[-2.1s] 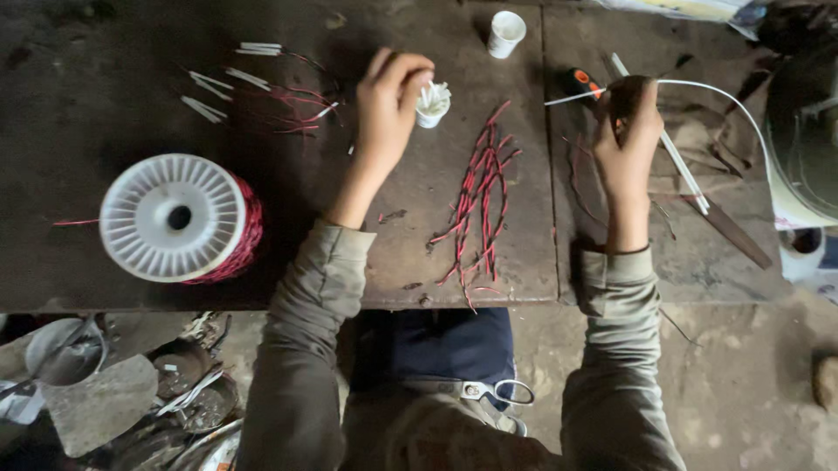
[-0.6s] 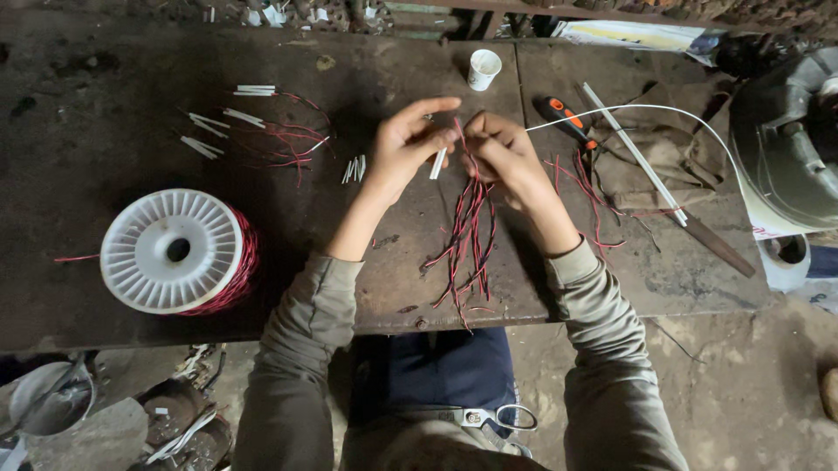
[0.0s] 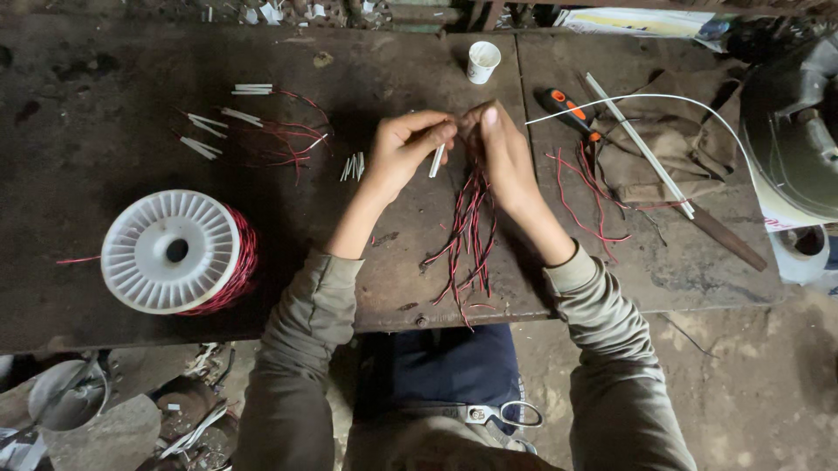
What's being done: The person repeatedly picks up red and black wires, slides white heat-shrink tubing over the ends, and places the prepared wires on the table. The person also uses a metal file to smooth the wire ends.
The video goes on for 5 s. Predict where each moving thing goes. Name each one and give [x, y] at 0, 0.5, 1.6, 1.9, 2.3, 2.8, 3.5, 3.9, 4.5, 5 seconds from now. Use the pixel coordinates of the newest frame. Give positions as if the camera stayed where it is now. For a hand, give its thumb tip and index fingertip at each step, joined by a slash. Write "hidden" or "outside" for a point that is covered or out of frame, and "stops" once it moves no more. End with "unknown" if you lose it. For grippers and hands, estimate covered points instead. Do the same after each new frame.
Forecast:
red and black twisted wire: [463, 139] [468, 137] [429, 145] [430, 154] [433, 152] stops
pair of white tubing sleeves: [436, 161] [445, 166] [398, 118] [400, 120] [405, 121] [408, 122] [405, 120] [410, 120] [408, 121] [415, 126]
left hand: [451, 130]/[458, 125] [459, 138]/[462, 129] [378, 88]/[378, 89] [381, 92]/[379, 91] [386, 93]/[384, 92] [390, 96]/[385, 96] [384, 97]/[380, 94] [391, 99]/[387, 97] [387, 99]/[384, 97] [402, 104]/[394, 95]
right hand: [495, 113]/[473, 128] [475, 113]/[474, 133] [437, 147]/[444, 156] [439, 147]/[432, 164] [443, 144]/[437, 165] stops

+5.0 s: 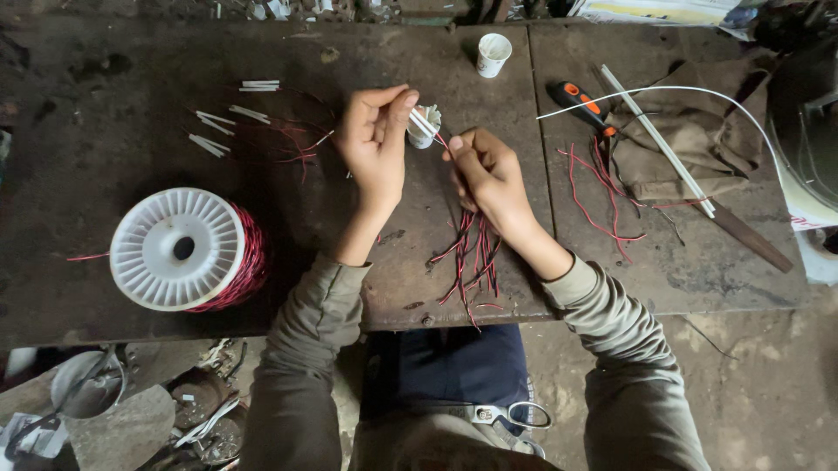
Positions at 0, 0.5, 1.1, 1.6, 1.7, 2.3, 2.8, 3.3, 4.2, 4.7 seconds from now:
red and black twisted wire: [445, 147] [478, 132] [485, 116] [492, 136] [490, 135] [495, 131] [482, 156] [462, 150] [475, 168] [477, 158]
pair of white tubing sleeves: [423, 124] [470, 145] [469, 135] [473, 147] [472, 139] [476, 131] [460, 165] [452, 189] [454, 181] [454, 173]
single white tubing sleeve: hidden hidden hidden hidden hidden hidden [407, 104] [415, 104] [444, 120] [454, 117]
left hand: [409, 102]/[401, 93] [460, 129]/[434, 97] [475, 141]/[466, 90] [477, 151]/[481, 136] [479, 148]/[485, 121] [431, 134]/[419, 120] [403, 86]/[400, 75] [392, 84]/[387, 67] [424, 104]/[420, 78] [466, 148]/[463, 102]
right hand: [457, 142]/[451, 160] [508, 112]/[476, 136] [527, 104]/[483, 119] [527, 94]/[491, 120] [522, 96]/[489, 118] [504, 101]/[498, 104] [468, 116]/[461, 114] [450, 136]/[454, 135] [478, 112]/[455, 130] [489, 105]/[457, 121]

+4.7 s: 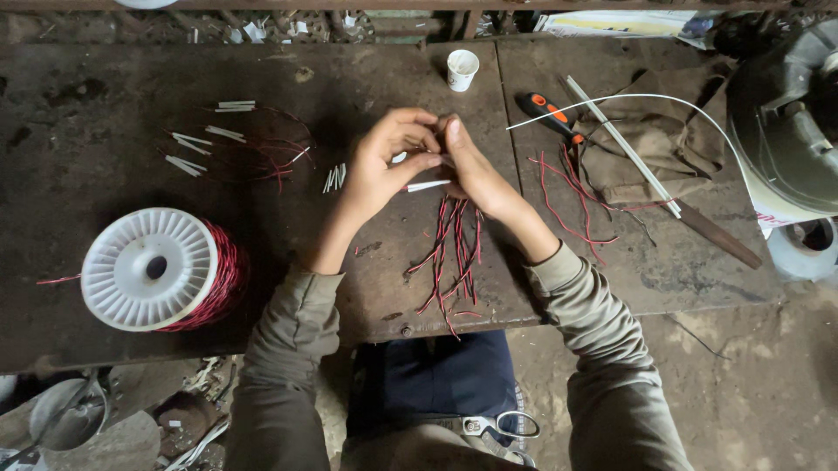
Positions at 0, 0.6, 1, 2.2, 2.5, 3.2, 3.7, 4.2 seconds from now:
red and black twisted wire: [449, 170] [457, 155] [439, 152] [436, 147] [438, 150] [429, 145] [428, 137] [471, 250]
pair of white tubing sleeves: [428, 186] [438, 149] [429, 144] [443, 151] [446, 153] [426, 144] hidden hidden
left hand: [437, 161]/[431, 118] [412, 147]/[417, 134] [412, 138]/[411, 111] [420, 144]/[425, 131] [421, 146]/[425, 134] [402, 127]/[407, 106] [414, 142]/[416, 121] [456, 244]/[447, 225]
right hand: [456, 120]/[429, 136] [458, 139]/[451, 132] [448, 142]/[444, 140] [441, 155]/[438, 146] [438, 155]/[438, 149] [441, 150]/[440, 143] [435, 148]/[437, 147] [482, 235]/[488, 231]

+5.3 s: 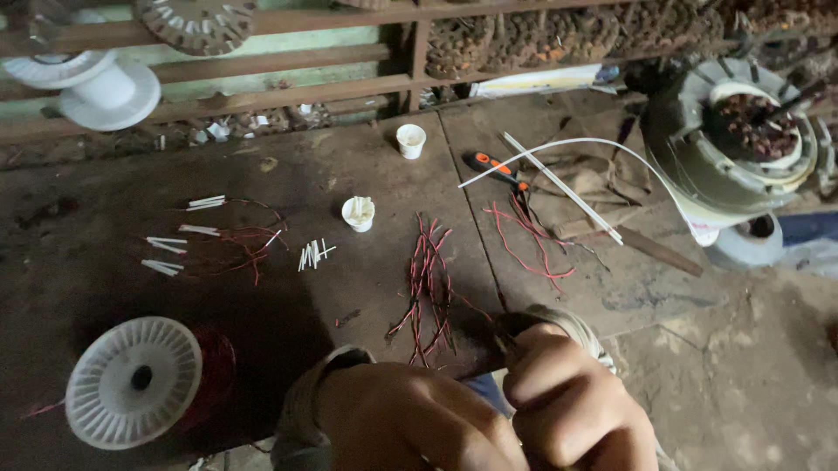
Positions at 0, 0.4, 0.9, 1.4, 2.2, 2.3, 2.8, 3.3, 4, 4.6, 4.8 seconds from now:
red and black twisted wire: [487, 322] [494, 311] [510, 346] [490, 292] hidden hidden hidden hidden hidden hidden hidden
left hand: outside [461, 431]/[482, 470] [473, 349]/[445, 336] [465, 312]/[423, 252] [506, 465]/[514, 461] outside/[519, 467] outside/[505, 466] [496, 452]/[518, 445] [476, 328]/[460, 299] outside/[522, 470] outside/[494, 469]
right hand: [588, 447]/[604, 446] [581, 437]/[604, 436] [520, 337]/[496, 311] [516, 286]/[502, 274] [570, 448]/[543, 458] [567, 456]/[544, 470] [614, 435]/outside [602, 420]/[583, 444] [512, 286]/[513, 280] outside/[586, 450] outside/[577, 457]

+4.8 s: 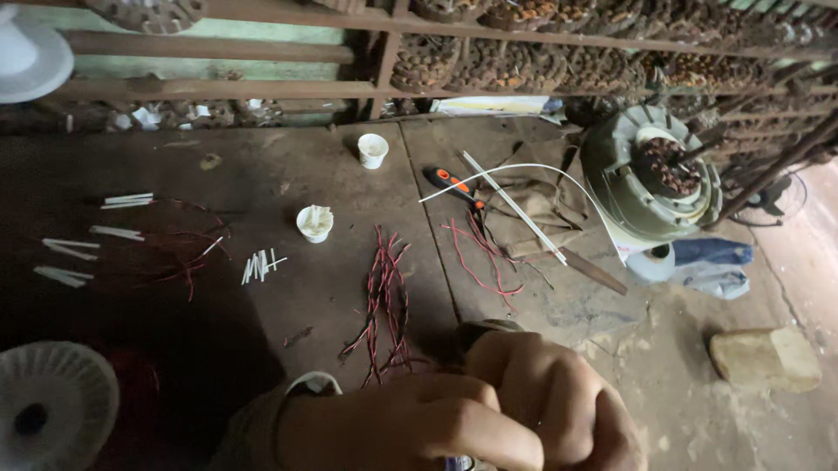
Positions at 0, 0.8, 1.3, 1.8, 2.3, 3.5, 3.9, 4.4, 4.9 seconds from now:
red and black twisted wire: hidden [432, 222] [422, 234] [412, 237] [399, 232] [434, 306] [445, 307] [457, 304] [456, 287]
left hand: outside [411, 233]/[403, 212] [403, 237]/[397, 220] [385, 233]/[387, 219] [378, 239]/[380, 225] [383, 202]/[380, 200] [372, 201]/[377, 191] [393, 224]/[395, 179] [399, 192]/[400, 161]
right hand: outside/[553, 466] [439, 235]/[453, 219] [427, 235]/[441, 222] [418, 235]/[432, 223] [412, 245]/[421, 229] [411, 214]/[416, 205] [415, 221]/[417, 216] [422, 214]/[414, 209] [425, 193]/[426, 194]

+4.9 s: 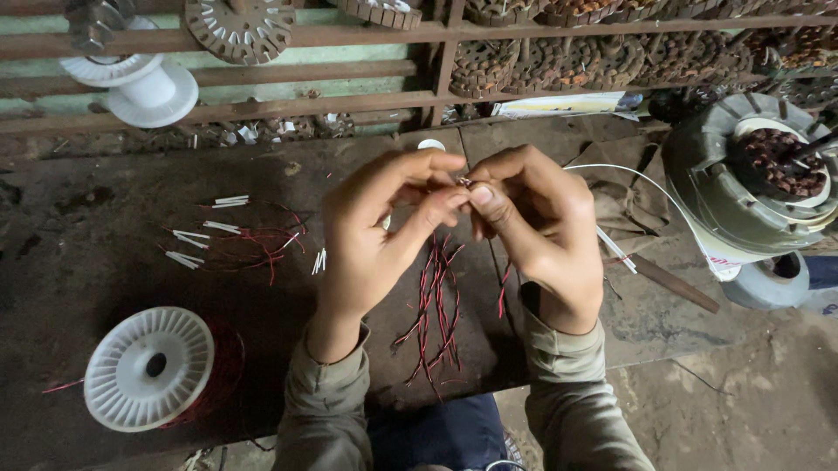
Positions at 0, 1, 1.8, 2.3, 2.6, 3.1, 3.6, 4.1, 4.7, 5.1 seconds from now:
red and black twisted wire: [504, 281] [477, 204] [533, 302] [560, 313] [560, 312] [473, 205] [505, 246] [522, 236] [549, 275] [587, 353]
left hand: [452, 189]/[451, 159] [465, 205]/[424, 181] [462, 207]/[429, 193] [456, 206]/[416, 182] [469, 220]/[478, 193] [454, 200]/[454, 187] [449, 201]/[452, 189] [494, 208]/[500, 204] [549, 249]/[549, 255] [564, 281]/[589, 266]
right hand: [476, 189]/[478, 190] [486, 210]/[493, 208] [488, 209]/[492, 206] [486, 215]/[490, 208] [485, 223]/[491, 206] [492, 210]/[489, 196] [479, 196]/[474, 202] [535, 210]/[538, 203] [593, 265]/[591, 264] [616, 272]/[606, 273]

